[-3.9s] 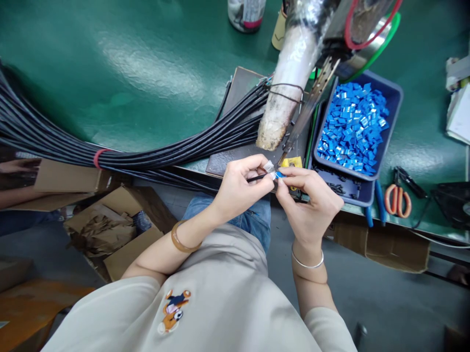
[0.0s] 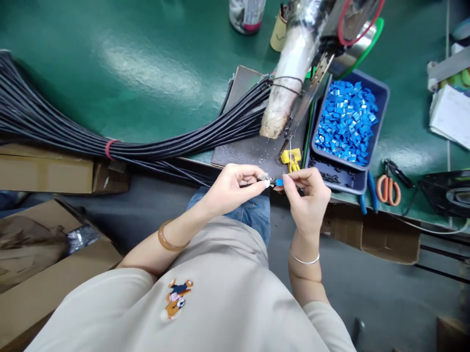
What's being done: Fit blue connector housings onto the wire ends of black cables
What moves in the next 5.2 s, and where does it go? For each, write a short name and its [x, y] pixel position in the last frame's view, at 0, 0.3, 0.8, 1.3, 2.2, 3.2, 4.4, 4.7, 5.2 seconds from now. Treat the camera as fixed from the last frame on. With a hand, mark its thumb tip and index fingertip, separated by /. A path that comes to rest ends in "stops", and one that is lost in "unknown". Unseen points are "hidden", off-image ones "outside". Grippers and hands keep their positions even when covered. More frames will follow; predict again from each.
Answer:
blue connector housing: [279, 183] [284, 181] [283, 177] [283, 172] [279, 167] [282, 159] [280, 165] [282, 161] [282, 158]
left hand: [272, 185]/[267, 188] [272, 184]/[269, 189] [274, 179]/[263, 187] [270, 178]/[265, 183] [275, 168]/[268, 175] [276, 160]/[270, 169] [275, 168]/[270, 174] [275, 163]/[271, 171] [276, 163]/[273, 167]
right hand: [284, 176]/[288, 181] [287, 181]/[286, 178] [281, 182]/[282, 175] [278, 180]/[276, 180] [282, 178]/[282, 180] [284, 172]/[285, 175] [283, 175]/[284, 178] [284, 172]/[284, 174] [285, 168]/[286, 169]

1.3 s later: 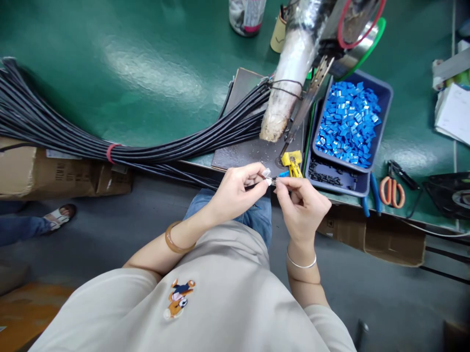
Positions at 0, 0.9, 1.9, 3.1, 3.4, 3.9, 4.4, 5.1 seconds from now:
blue connector housing: [283, 175] [280, 170] [283, 163] [281, 169] [283, 165] stops
left hand: [271, 181]/[266, 186] [276, 171]/[269, 179] [277, 163]/[271, 172] [276, 171]/[271, 178] [275, 166]/[272, 174] [277, 166]/[273, 170] [275, 167]/[271, 173] [279, 164]/[277, 171]
right hand: [279, 183]/[277, 183] [282, 181]/[283, 184] [285, 176]/[285, 179] [284, 178]/[285, 181] [285, 175]/[285, 178] [286, 171]/[286, 173] [285, 173]/[286, 177] [285, 171]/[284, 172]

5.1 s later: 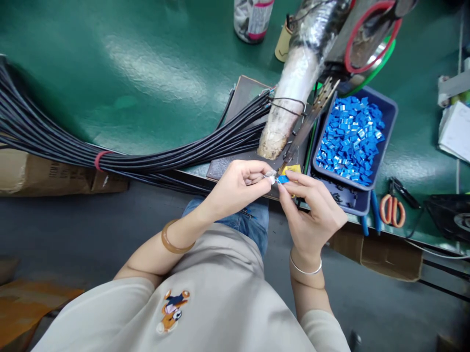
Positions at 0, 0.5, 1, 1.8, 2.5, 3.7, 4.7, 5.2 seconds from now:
blue connector housing: [282, 180] [281, 180] [281, 196] [269, 219] stops
black cable: hidden hidden hidden [216, 132] [196, 193] [244, 200] [251, 200] [249, 203]
left hand: [276, 181]/[274, 188] [276, 182]/[272, 190] [272, 203]/[272, 208] [227, 131]/[223, 134] [266, 193]/[263, 192] [275, 205]/[269, 198] [273, 205]/[268, 204] [267, 198]/[261, 211]
right hand: [282, 188]/[282, 191] [281, 189]/[282, 193] [290, 192]/[291, 195] [325, 235]/[319, 216] [314, 210]/[301, 202] [277, 196]/[273, 197] [280, 198]/[275, 197] [274, 198]/[271, 199]

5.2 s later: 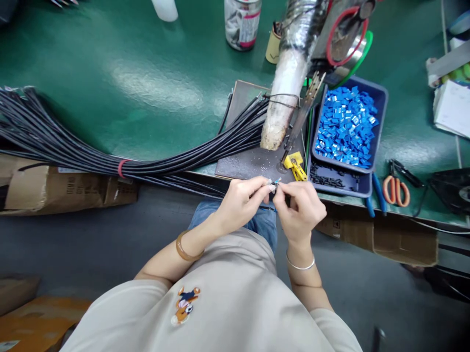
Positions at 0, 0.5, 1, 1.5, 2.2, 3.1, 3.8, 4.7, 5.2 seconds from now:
white plastic cylinder: [165, 8] [165, 8] [165, 8] [165, 8] [165, 8] [165, 8] [165, 8] outside [217, 5]
black cable: [257, 194] [253, 191] [255, 192] [220, 174] [206, 133] [199, 184] [207, 190] [252, 202] [251, 199]
left hand: [273, 187]/[269, 201] [276, 193]/[278, 190] [276, 193]/[283, 183] [239, 149]/[237, 147] [212, 85]/[202, 73] [227, 144]/[222, 130] [270, 195]/[266, 191] outside unknown
right hand: [280, 188]/[277, 188] [311, 185]/[302, 185] [288, 193]/[289, 188] [297, 192]/[295, 191] [298, 193]/[298, 190] [296, 194]/[297, 189] [275, 190]/[273, 184] [282, 202]/[281, 205] unknown

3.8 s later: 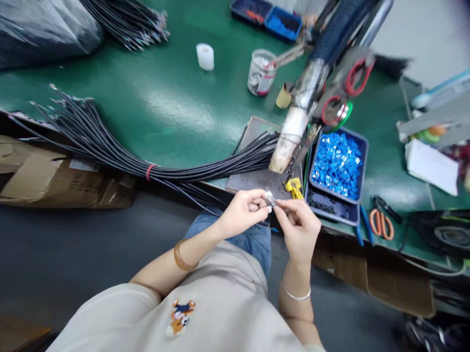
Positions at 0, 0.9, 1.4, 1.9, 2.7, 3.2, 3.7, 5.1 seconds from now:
white plastic cylinder: [206, 57] [204, 56] [245, 69] [285, 81] stops
black cable: [219, 199] [255, 217] [255, 214] [254, 211] [257, 212] [214, 200] [215, 205] [221, 196]
left hand: [274, 211]/[270, 208] [205, 58]/[193, 36] unknown
right hand: [278, 207]/[277, 202] [283, 220]/[282, 222] unknown

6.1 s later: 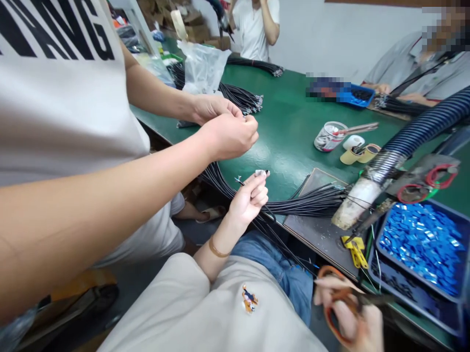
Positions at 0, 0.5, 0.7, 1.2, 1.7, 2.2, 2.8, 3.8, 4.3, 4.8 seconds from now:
orange-handled scissors: [349, 303] [310, 243] [321, 172] [317, 157] [308, 165] [306, 166] [314, 138] [297, 168] [287, 171] [279, 173]
black cable: [263, 215] [276, 195] [273, 188] [271, 175] [274, 177] [270, 180] [273, 192] [274, 190] [261, 190] [256, 193]
left hand: [266, 172]/[267, 175] [290, 157]/[284, 162] [301, 154]/[291, 155] [289, 126]/[284, 124] [279, 123]/[273, 127] [276, 122]/[270, 128] [282, 134]/[278, 142] [291, 141]/[276, 146] [260, 137]/[249, 143] [239, 137]/[232, 148]
right hand: [322, 292]/[311, 281] [287, 236]/[282, 234] [302, 166]/[304, 157] [304, 143]/[299, 145] [291, 155]/[288, 157] [288, 157]/[286, 156] [296, 128]/[288, 132] [286, 159]/[283, 179] unknown

